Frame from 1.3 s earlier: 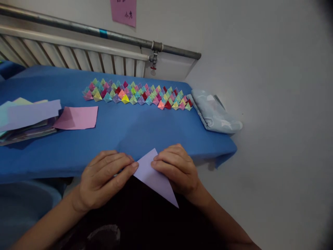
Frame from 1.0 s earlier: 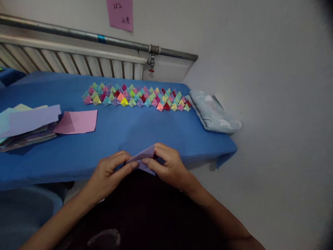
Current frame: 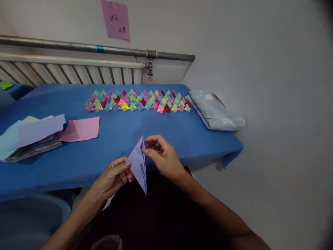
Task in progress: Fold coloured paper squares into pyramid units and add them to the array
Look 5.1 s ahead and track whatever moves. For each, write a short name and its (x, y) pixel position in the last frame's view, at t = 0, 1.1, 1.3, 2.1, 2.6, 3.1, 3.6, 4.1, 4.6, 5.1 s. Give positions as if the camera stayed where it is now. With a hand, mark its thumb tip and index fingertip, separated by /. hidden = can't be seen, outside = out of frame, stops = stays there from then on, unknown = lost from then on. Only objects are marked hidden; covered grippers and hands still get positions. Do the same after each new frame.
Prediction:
lavender folded paper: (139, 164) (145, 169) (144, 170) (139, 172) (139, 173) (138, 168) (137, 164) (139, 165) (138, 158) (144, 167)
left hand: (133, 161)/(130, 166) (138, 155)/(140, 166) (139, 155)/(140, 165) (137, 159)/(135, 166) (136, 156)/(133, 166) (139, 160)/(132, 165) (135, 155)/(128, 162) (132, 156)/(129, 162) (140, 161)/(140, 162) (143, 168)/(135, 175)
right hand: (143, 149)/(145, 143) (143, 161)/(140, 162) (144, 163)/(138, 163) (145, 157)/(144, 151) (139, 163)/(146, 168) (138, 166)/(142, 165) (140, 172)/(143, 174) (143, 173)/(146, 176) (141, 166)/(145, 170) (141, 159)/(147, 162)

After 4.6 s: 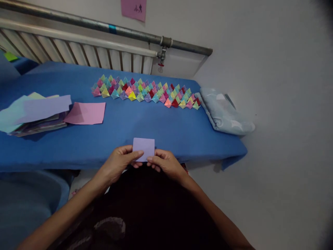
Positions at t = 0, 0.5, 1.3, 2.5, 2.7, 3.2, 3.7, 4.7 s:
lavender folded paper: (144, 149) (149, 159) (152, 124) stops
left hand: (146, 153)/(144, 154) (148, 160)/(139, 165) (145, 122)/(142, 123) (147, 124)/(150, 125) (146, 126)/(150, 125) (148, 123)/(149, 125) (148, 120)/(146, 124) (147, 120)/(144, 124)
right hand: (146, 158)/(148, 162) (148, 150)/(152, 155) (155, 120)/(155, 119) (156, 129)/(154, 125) (156, 128)/(155, 125) (158, 128)/(155, 125) (158, 124)/(159, 125) (159, 123)/(161, 125)

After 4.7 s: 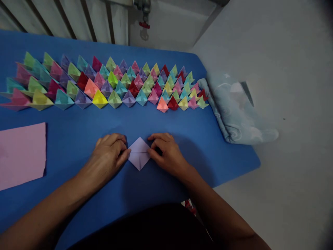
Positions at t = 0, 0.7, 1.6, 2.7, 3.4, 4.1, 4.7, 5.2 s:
left hand: (130, 148)/(125, 152) (126, 148)/(140, 145) (123, 156)/(138, 151) (123, 162)/(134, 158) (128, 156)/(132, 154) (129, 151)/(128, 151) (131, 147)/(126, 150) (126, 147)/(131, 145)
right hand: (149, 148)/(152, 153) (149, 149)/(152, 148) (143, 166)/(139, 152) (140, 166)/(139, 154) (140, 158)/(136, 157) (138, 150)/(138, 152) (139, 150)/(134, 148) (137, 147)/(136, 146)

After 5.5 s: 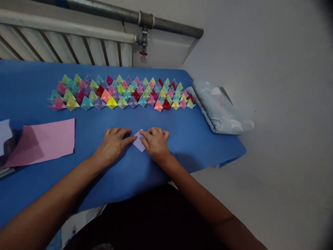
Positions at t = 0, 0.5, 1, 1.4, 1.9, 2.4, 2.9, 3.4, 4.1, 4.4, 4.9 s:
lavender folded paper: (139, 140) (140, 140) (141, 139) (138, 139) (142, 138) (144, 148) (143, 141) (142, 147) (143, 142) stops
left hand: (128, 139)/(136, 137) (127, 145)/(136, 141) (136, 135)/(147, 130) (134, 141)/(131, 135) (145, 149)/(136, 146) (145, 145)/(137, 149) (135, 138)/(137, 140) (136, 150)/(138, 149) (137, 143)/(134, 146) (138, 141)/(132, 145) (138, 141)/(131, 145)
right hand: (140, 137)/(139, 131) (143, 134)/(141, 129) (160, 137)/(157, 130) (161, 137)/(158, 130) (140, 141)/(139, 137) (143, 148)/(140, 145) (145, 140)/(141, 139) (146, 153)/(143, 146) (149, 144)/(149, 147) (149, 143)/(151, 148) (149, 143)/(152, 148)

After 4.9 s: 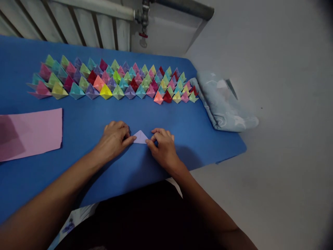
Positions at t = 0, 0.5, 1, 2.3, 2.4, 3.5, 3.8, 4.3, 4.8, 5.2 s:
left hand: (135, 136)/(127, 140) (135, 136)/(128, 137) (136, 139)/(141, 138) (125, 147)/(133, 140) (125, 147)/(133, 140) (133, 147)/(140, 140) (131, 147)/(140, 139) (132, 147)/(141, 139) (126, 150)/(137, 143) (116, 149)/(130, 142)
right hand: (147, 138)/(150, 144) (147, 138)/(151, 144) (149, 136)/(147, 137) (139, 135)/(136, 133) (139, 134)/(136, 133) (139, 155)/(139, 139) (142, 157)/(143, 141) (141, 159)/(144, 142) (139, 158)/(140, 142) (136, 154)/(137, 141)

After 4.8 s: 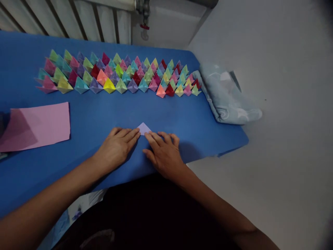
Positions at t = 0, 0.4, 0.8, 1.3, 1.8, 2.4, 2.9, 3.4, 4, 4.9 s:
lavender folded paper: (144, 129) (142, 130) (144, 130) (146, 131) (146, 130) (147, 130) (146, 131) (146, 130) (147, 130) (145, 117)
left hand: (131, 142)/(141, 136) (121, 141)/(134, 135) (139, 135)/(145, 134) (142, 133)/(145, 131) (142, 133)/(145, 130) (142, 132)/(145, 129) (142, 132)/(145, 129) (143, 132)/(145, 129) (143, 133)/(144, 134) (140, 116)/(144, 118)
right hand: (143, 150)/(143, 135) (140, 146)/(141, 134) (143, 149)/(144, 136) (164, 134)/(160, 130) (159, 139)/(154, 134) (151, 144)/(147, 136) (151, 144)/(146, 136) (149, 143)/(145, 135) (149, 143)/(145, 136) (160, 134)/(156, 127)

